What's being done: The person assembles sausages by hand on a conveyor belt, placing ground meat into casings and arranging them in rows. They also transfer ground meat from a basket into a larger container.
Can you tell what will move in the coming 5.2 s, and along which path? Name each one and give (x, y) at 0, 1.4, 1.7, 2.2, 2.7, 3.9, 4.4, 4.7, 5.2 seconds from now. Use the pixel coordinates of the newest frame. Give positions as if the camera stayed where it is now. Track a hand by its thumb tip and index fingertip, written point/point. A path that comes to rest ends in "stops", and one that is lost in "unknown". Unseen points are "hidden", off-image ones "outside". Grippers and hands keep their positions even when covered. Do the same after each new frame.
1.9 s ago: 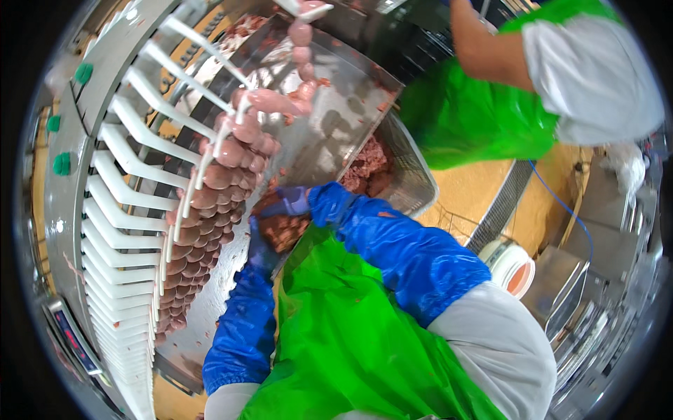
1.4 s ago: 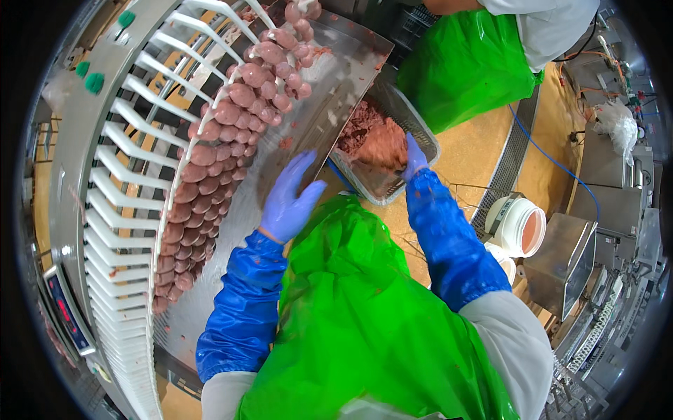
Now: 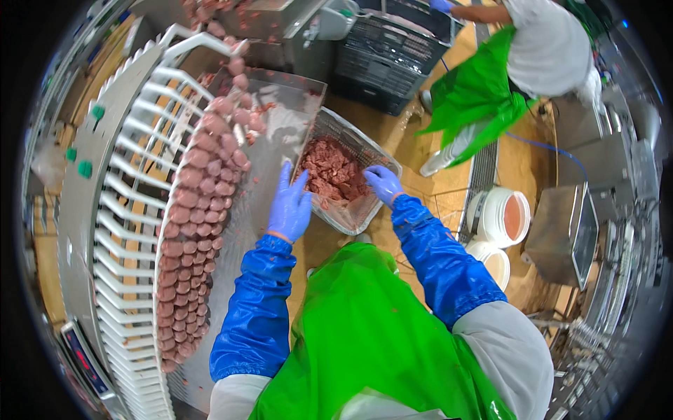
gray perforated plastic basket: (342, 173) (342, 183) (355, 174) (431, 106) (466, 61) (502, 86) (541, 132) (543, 130) (546, 101)
clear plastic liner bag: (345, 199) (347, 187) (365, 175) (459, 105) (491, 65) (512, 81) (544, 127) (548, 123) (550, 92)
pile of ground meat: (333, 171) (346, 176) (359, 171) (436, 104) (465, 63) (498, 85) (536, 126) (540, 124) (540, 94)
left hand: (305, 195)/(305, 172) (290, 191)/(278, 187) (302, 181)/(299, 179) (380, 93)/(372, 89) (422, 20)/(419, 18) (490, 39)/(485, 40) (539, 82)/(535, 82) (546, 82)/(542, 84) (536, 57)/(532, 60)
right hand: (365, 174)/(364, 174) (402, 173)/(409, 176) (416, 151)/(420, 155) (506, 99)/(502, 102) (535, 72)/(529, 71) (548, 114)/(547, 119) (574, 179)/(571, 184) (573, 181)/(570, 183) (582, 135)/(580, 139)

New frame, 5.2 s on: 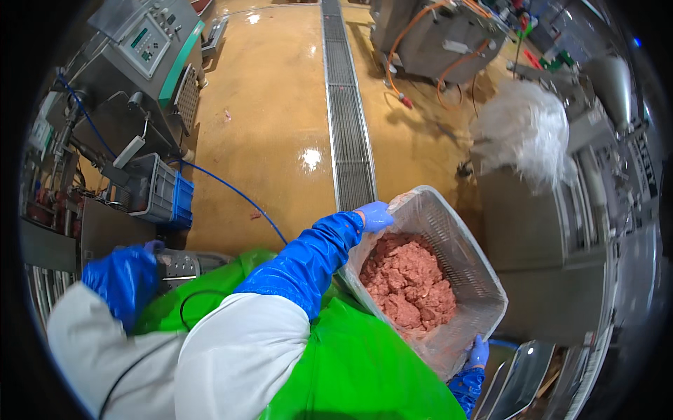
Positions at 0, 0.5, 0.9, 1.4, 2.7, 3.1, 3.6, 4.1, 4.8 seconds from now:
gray perforated plastic basket: (423, 281) (405, 181) (367, 132) (301, 77) (257, 9) (234, 11) (226, 16) outside outside
clear plastic liner bag: (421, 294) (404, 196) (372, 145) (306, 86) (260, 11) (238, 11) (231, 14) outside outside
pile of ground meat: (408, 283) (394, 186) (367, 136) (299, 73) (256, 4) (233, 2) (225, 6) outside outside
left hand: (391, 221)/(386, 221) (344, 135)/(340, 137) (301, 121)/(298, 123) (240, 91)/(239, 95) (223, 18)/(223, 20) (212, 24)/(211, 27) (220, 21)/(218, 25) (210, 1)/(205, 6) outside
right hand: (477, 336)/(476, 331) (491, 216)/(488, 217) (446, 131)/(444, 134) (367, 59)/(367, 62) outside/(294, 0) outside (226, 10)/(226, 13) outside outside

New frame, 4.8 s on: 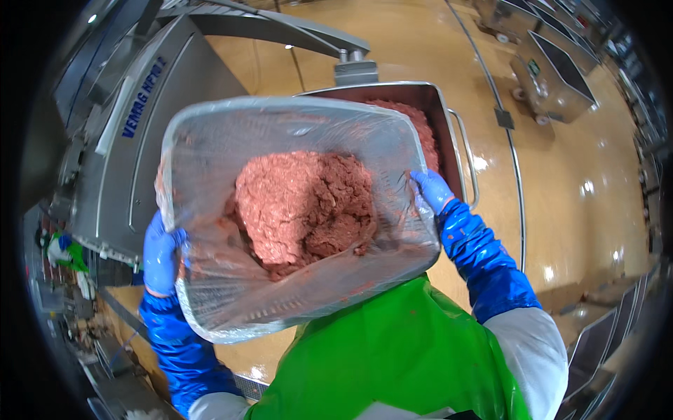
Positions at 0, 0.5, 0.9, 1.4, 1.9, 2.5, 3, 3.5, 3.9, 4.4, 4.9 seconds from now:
gray perforated plastic basket: (300, 215) (259, 79) (286, 39) (293, 82) (248, 111) (250, 186) (260, 348) outside outside (227, 407) (198, 388)
clear plastic liner bag: (300, 231) (324, 142) (292, 68) (283, 147) (246, 178) (281, 224) (297, 356) (298, 414) (278, 407) (225, 389) (196, 367)
pile of ground meat: (304, 210) (354, 181) (402, 154) hidden hidden hidden hidden hidden hidden hidden hidden
left hand: (181, 235)/(181, 197) (241, 248)/(254, 122) (138, 60)/outside (150, 93)/(150, 83) (134, 146)/(127, 123) (157, 254)/(150, 239) outside/(222, 414) outside outside outside (191, 402)/(196, 400)
right hand: (410, 171)/(410, 181) (401, 99)/(365, 91) (419, 23)/(388, 25) (423, 148)/(431, 117) (383, 170)/(374, 161) (273, 125)/(259, 110) (347, 191)/(339, 187) (260, 236)/(263, 235) (236, 206)/(241, 206) (162, 234)/(166, 233) (170, 232)/(172, 229)

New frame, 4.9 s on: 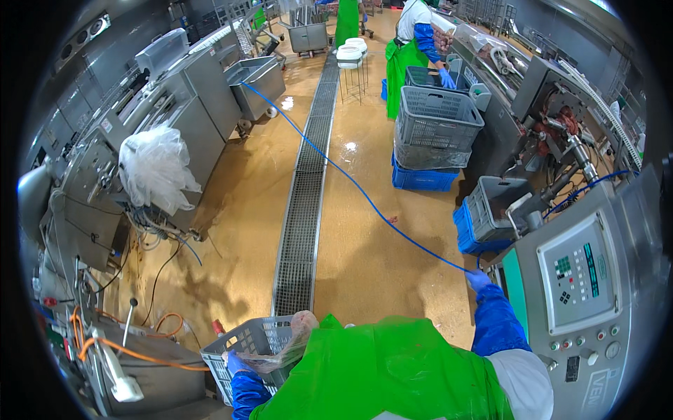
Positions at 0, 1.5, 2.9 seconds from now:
gray perforated plastic basket: (256, 355) (269, 134) (293, 62)
clear plastic liner bag: (284, 344) (281, 138) (296, 66)
left hand: (227, 349)/(233, 348) (249, 129)/(249, 130) (280, 63)/(278, 62)
right hand: (465, 275)/(466, 271) (389, 124)/(392, 128) (344, 65)/(346, 68)

